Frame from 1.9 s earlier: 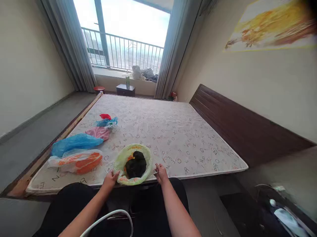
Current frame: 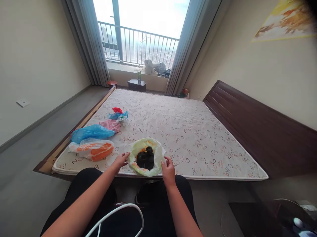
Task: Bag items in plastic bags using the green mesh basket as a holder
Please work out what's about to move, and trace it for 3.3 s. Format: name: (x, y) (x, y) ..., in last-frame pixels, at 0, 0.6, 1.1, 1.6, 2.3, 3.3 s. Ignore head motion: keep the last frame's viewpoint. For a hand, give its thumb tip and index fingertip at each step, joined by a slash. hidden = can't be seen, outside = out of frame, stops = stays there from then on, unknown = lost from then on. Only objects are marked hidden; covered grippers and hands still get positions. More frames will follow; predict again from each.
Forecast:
left hand: (131, 152)/(129, 153) (138, 151)/(138, 148) (137, 143)/(137, 144) (109, 133)/(116, 132) (121, 144)/(120, 134) (150, 170)/(154, 155)
right hand: (162, 161)/(164, 158) (159, 166)/(162, 158) (163, 164)/(166, 158) (185, 149)/(180, 151) (171, 147)/(176, 141) (155, 158)/(154, 159)

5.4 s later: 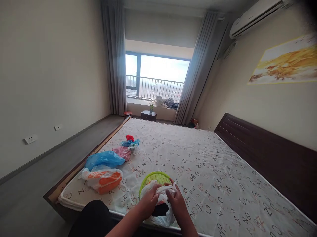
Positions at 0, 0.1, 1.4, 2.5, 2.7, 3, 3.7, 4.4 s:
white plastic bag with dark contents: (159, 203) (162, 204) (159, 205) (155, 198) (156, 199) (156, 200) (160, 194) (162, 191)
left hand: (161, 195)/(164, 189) (161, 197)/(165, 189) (164, 199)/(164, 200) (159, 205)/(159, 204) (154, 199)/(156, 200) (157, 202)/(160, 202) (149, 200)/(155, 196) (141, 203)/(141, 212)
right hand: (168, 189)/(168, 182) (169, 187)/(169, 185) (170, 197)/(168, 199) (159, 201)/(155, 195) (158, 200)/(154, 193) (157, 193)/(154, 197) (172, 181)/(173, 185) (184, 181)/(185, 185)

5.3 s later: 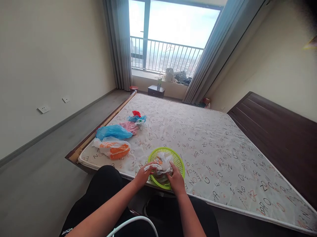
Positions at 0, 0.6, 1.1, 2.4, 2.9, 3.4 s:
white plastic bag with dark contents: (161, 167) (164, 166) (165, 164) (204, 161) (202, 164) hidden
left hand: (153, 165)/(157, 164) (154, 171)/(150, 162) (154, 170)/(150, 165) (152, 169)/(149, 165) (152, 169)/(149, 165) (152, 170)/(150, 167)
right hand: (168, 172)/(169, 162) (173, 171)/(173, 163) (172, 170)/(172, 163) (217, 171)/(219, 172) (213, 172)/(216, 176) unknown

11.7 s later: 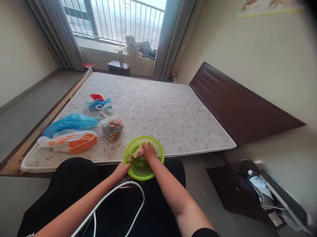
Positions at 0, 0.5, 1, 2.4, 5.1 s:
green mesh basket: (144, 159) (147, 163) (140, 156) (147, 145) (147, 145)
pink cloth: (140, 151) (143, 150) (148, 148) hidden hidden
blue plastic bag with red drawstring: (71, 123) (71, 123) (71, 123) (71, 123) (133, 137)
left hand: (134, 166)/(134, 164) (136, 163)/(137, 160) (131, 155)/(131, 157) unknown

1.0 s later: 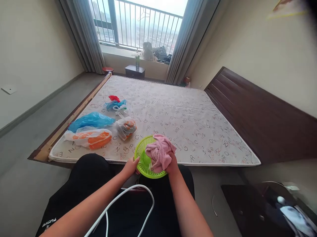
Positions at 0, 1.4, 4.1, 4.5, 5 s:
green mesh basket: (150, 159) (157, 148) stops
pink cloth: (160, 153) hidden hidden (134, 139) (134, 139)
blue plastic bag with red drawstring: (91, 121) (91, 121) (146, 140) (149, 145) (156, 143)
right hand: (164, 151)/(159, 144) (142, 174)/(139, 172) (147, 161)/(143, 154) (172, 139)/(167, 138) (184, 140)/(187, 139)

